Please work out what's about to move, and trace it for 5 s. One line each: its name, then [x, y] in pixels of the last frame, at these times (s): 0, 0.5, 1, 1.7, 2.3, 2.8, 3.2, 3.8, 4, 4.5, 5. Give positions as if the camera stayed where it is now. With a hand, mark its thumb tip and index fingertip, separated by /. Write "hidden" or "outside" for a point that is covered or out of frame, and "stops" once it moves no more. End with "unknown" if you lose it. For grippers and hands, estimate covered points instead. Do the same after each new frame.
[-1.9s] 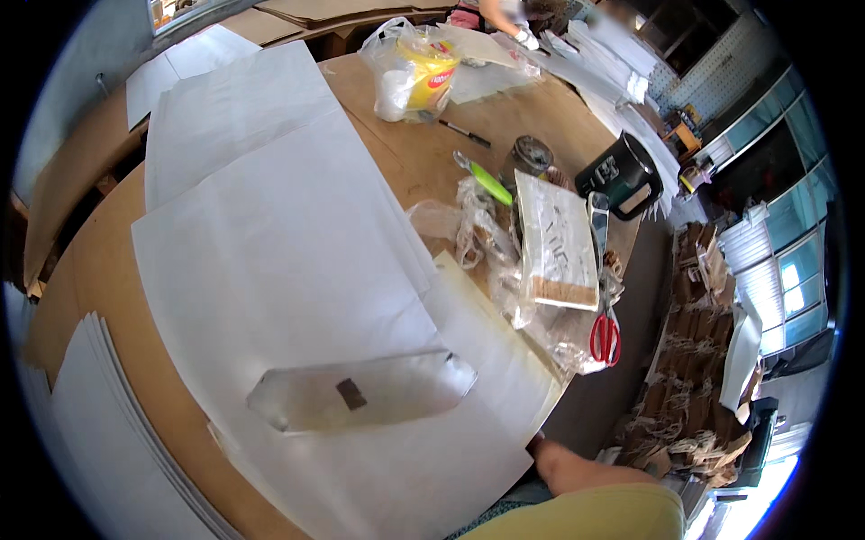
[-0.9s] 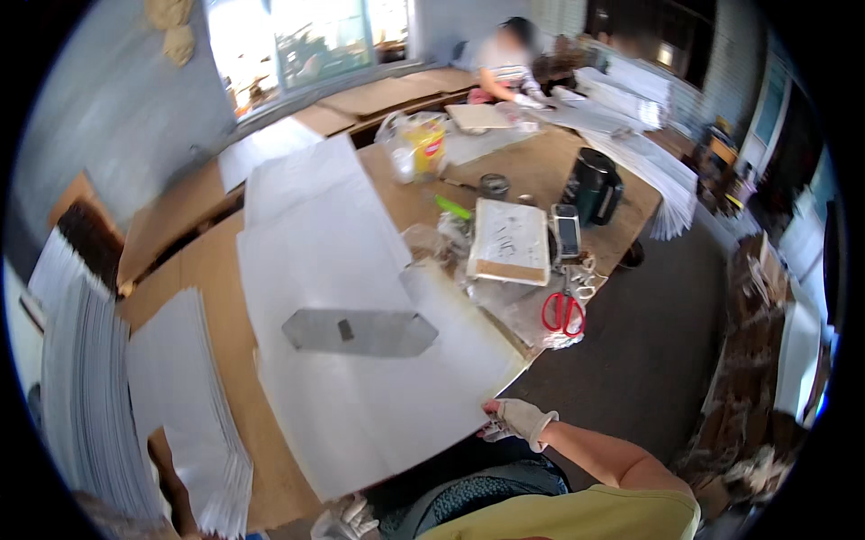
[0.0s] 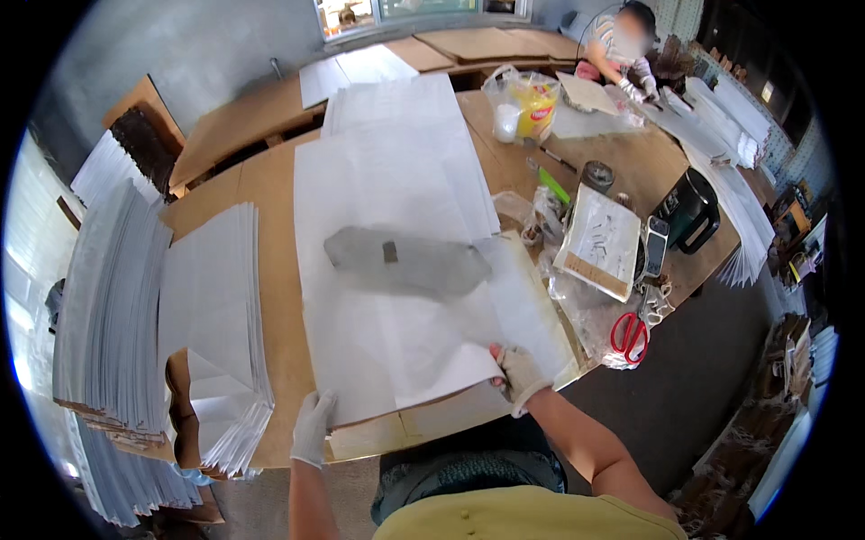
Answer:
gray metal template plate: [403, 261] [400, 170] [404, 144] [408, 223] [409, 307] [418, 268] stops
white paper bag with brown lining: [392, 270] [393, 191] [397, 168] [403, 222] [419, 309] [426, 317] [434, 319] [420, 285] [427, 287] [433, 291] [420, 296]
left hand: [331, 391]/[335, 394] [320, 237]/[314, 242] [336, 195]/[324, 205] [320, 321]/[323, 328] [340, 398]/[320, 378] [349, 399]/[330, 381] [349, 416]/[352, 398] [344, 393]/[346, 405] [342, 389]/[341, 397] [391, 380]/[372, 363] [396, 373]/[376, 352]
right hand: [490, 343]/[489, 352] [472, 218]/[480, 214] [465, 190]/[484, 191] [486, 298]/[501, 300] [437, 342]/[424, 325] [522, 354]/[518, 339] [517, 387]/[503, 383] [503, 315]/[506, 307] [483, 313]/[487, 307] [459, 317]/[467, 296] [468, 330]/[459, 306]

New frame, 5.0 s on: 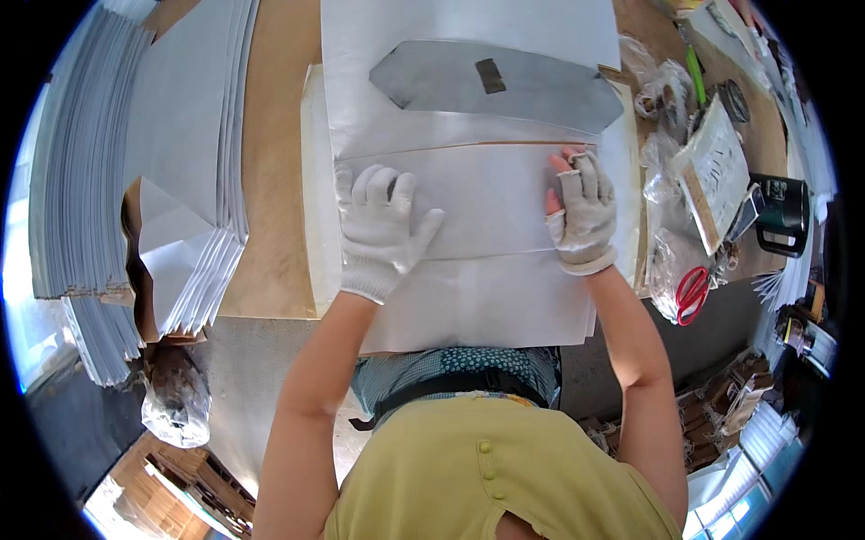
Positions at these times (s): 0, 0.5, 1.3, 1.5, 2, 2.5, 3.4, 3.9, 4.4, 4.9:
white paper bag with brown lining: [470, 115] [498, 83] [536, 134] [528, 140] [512, 151] [492, 153] [469, 137] [455, 150] [465, 146] [473, 122]
left hand: [430, 216]/[412, 178] [465, 187]/[480, 138] [567, 253]/[559, 236] [571, 246]/[560, 224] [544, 205]/[516, 197] [519, 175]/[505, 171] [290, 185]/[353, 169] [391, 221]/[381, 178] [431, 218]/[408, 169] [470, 218]/[443, 160]
right hand: [555, 193]/[561, 156] [614, 179]/[621, 161] [622, 239]/[621, 232] [616, 258]/[614, 239] [568, 270]/[578, 231] [526, 297]/[522, 266] [420, 235]/[406, 201] [456, 231]/[441, 208] [480, 337]/[454, 321] [499, 233]/[509, 185]

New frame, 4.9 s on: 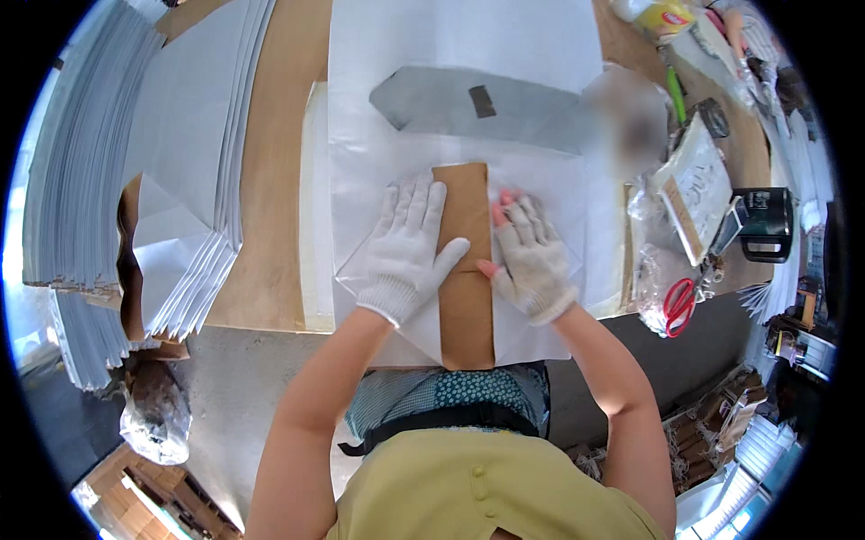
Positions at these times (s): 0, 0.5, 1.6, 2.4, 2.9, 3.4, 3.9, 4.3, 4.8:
gray metal template plate: [485, 108] [513, 121] [452, 262] [465, 232] [457, 256] [457, 256] [456, 264] [524, 178] [521, 104]
white paper bag with brown lining: [462, 148] [476, 131] [448, 186] [458, 175] [456, 174] [454, 164] [460, 138] [341, 160] [185, 162]
left hand: [458, 244]/[432, 186] [412, 292]/[391, 246] [415, 307]/[413, 302] [431, 241]/[421, 215] [442, 274]/[457, 266] [449, 238]/[448, 210] [320, 306]/[327, 289] [175, 297]/[172, 283] [80, 266]/[85, 267]
right hand: [487, 258]/[496, 211] [621, 172]/[627, 154] [550, 254]/[552, 230] [541, 256]/[540, 200] [542, 267]/[536, 234] [487, 232]/[479, 201] [573, 281]/[573, 238] [633, 222]/[632, 202] [620, 284]/[633, 246]

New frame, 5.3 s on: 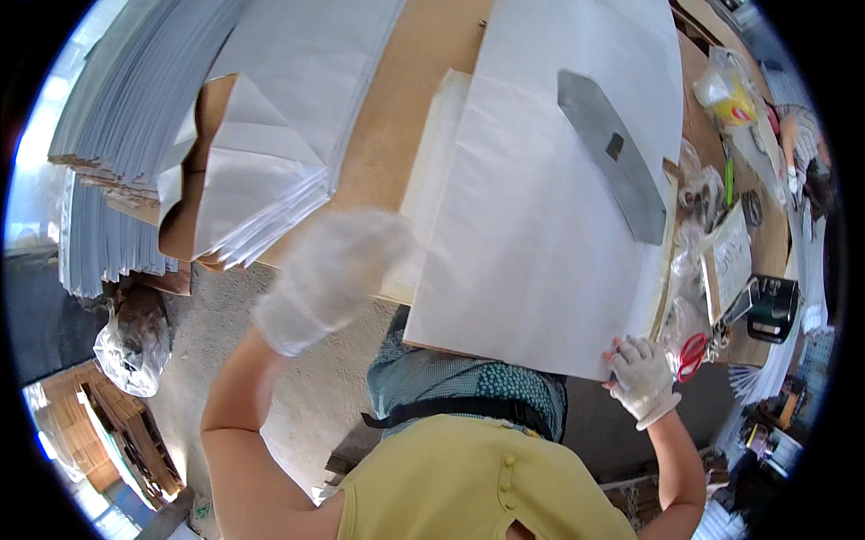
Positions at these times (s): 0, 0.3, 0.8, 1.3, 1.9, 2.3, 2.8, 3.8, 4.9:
white paper bag with brown lining: [547, 196] [558, 203] [562, 163] [555, 171] [567, 160] [594, 160] [591, 210] [558, 195] [547, 200]
left hand: [352, 251]/[373, 229] [409, 273]/[440, 271] [469, 206]/[456, 223] [526, 225]/[524, 195] [536, 207]/[535, 189] [591, 228]/[614, 201] [565, 349]/[555, 340] [609, 236]/[592, 229] [481, 182]/[495, 184]
right hand: [610, 387]/[611, 355] [623, 365]/[627, 345] [656, 264]/[651, 259] [640, 240]/[640, 247] [626, 233]/[640, 211] [669, 251]/[677, 240] [670, 291]/[672, 282] [595, 321]/[602, 294] [479, 258]/[482, 226]

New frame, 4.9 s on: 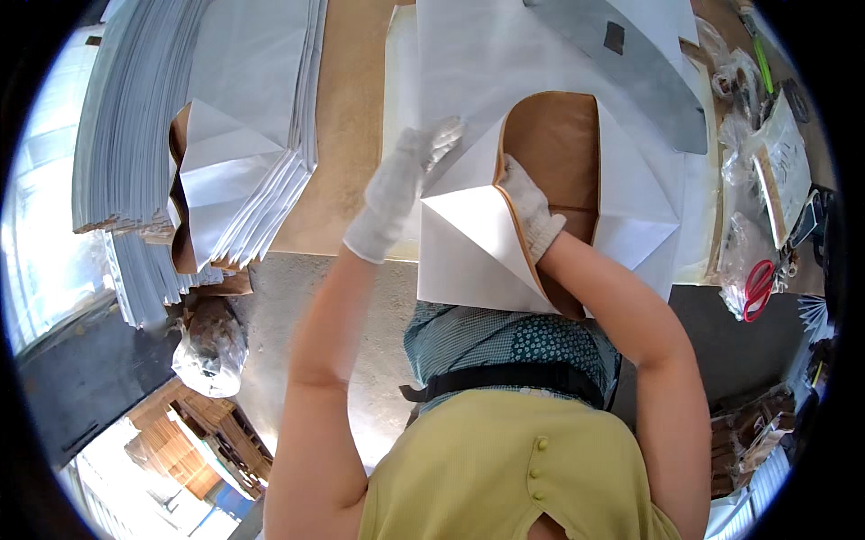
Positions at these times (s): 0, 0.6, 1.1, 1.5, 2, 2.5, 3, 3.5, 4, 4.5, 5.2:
gray metal template plate: [615, 51] [615, 51] [615, 51] [624, 82] [563, 209] [561, 204] [573, 190] [600, 188] [600, 188] [600, 188] [592, 173]
white paper bag with brown lining: [541, 121] [549, 121] [551, 108] [561, 88] [566, 118] [548, 133] [551, 130] [557, 117] [559, 126] [553, 114] [484, 87]
left hand: [418, 127]/[456, 121] [502, 170]/[472, 119] [549, 171]/[531, 116] [489, 218]/[476, 168] [455, 235]/[457, 215] [504, 246]/[509, 237] [516, 230]/[511, 214] [529, 180]/[530, 157] [551, 225]/[557, 211] [529, 183]/[531, 151] [298, 207]/[310, 196]
right hand: [465, 207]/[464, 169] [551, 302]/[533, 283] [603, 183]/[608, 162] [717, 177]/[715, 161] [666, 213]/[669, 198] [645, 203]/[645, 179] [627, 243]/[635, 203] [634, 223]/[640, 157] [603, 206]/[598, 174] [593, 185]/[585, 153] [697, 205]/[699, 189]

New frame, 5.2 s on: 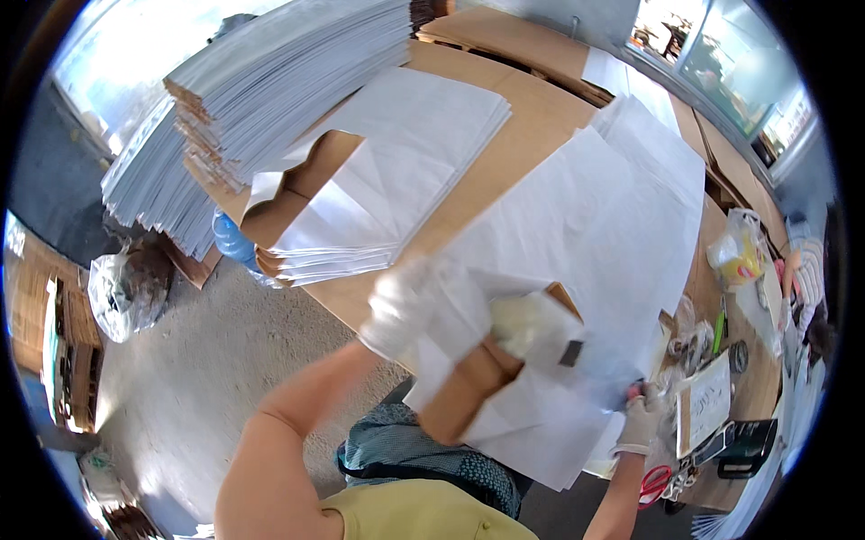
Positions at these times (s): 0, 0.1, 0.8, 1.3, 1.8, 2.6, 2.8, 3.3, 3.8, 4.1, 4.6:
gray metal template plate: [570, 354] [604, 321] [592, 287] stops
white paper bag with brown lining: [534, 277] [443, 234] [409, 162] stops
white paper bag with brown lining: [547, 439] [547, 439] [570, 307] [583, 301] [576, 287] [573, 289] [572, 292] [588, 287] [604, 310] [585, 328] [586, 318]
left hand: [433, 273]/[434, 272] [371, 208]/[375, 204] [262, 156]/[254, 153] [462, 333]/[477, 332] [492, 300]/[478, 311] [533, 319]/[537, 299] [533, 323]/[538, 301] [552, 324]/[563, 306] [575, 379]/[595, 368] [541, 427]/[532, 421] [595, 400]/[597, 389]
right hand: [630, 388]/[634, 380] [650, 376]/[653, 369] [569, 456]/[591, 421] [617, 419]/[622, 413] [631, 372]/[630, 370] [573, 316]/[589, 293] [548, 312]/[567, 294] [629, 369]/[643, 352] [633, 370]/[632, 366] [638, 382]/[638, 377] [621, 414]/[625, 401]

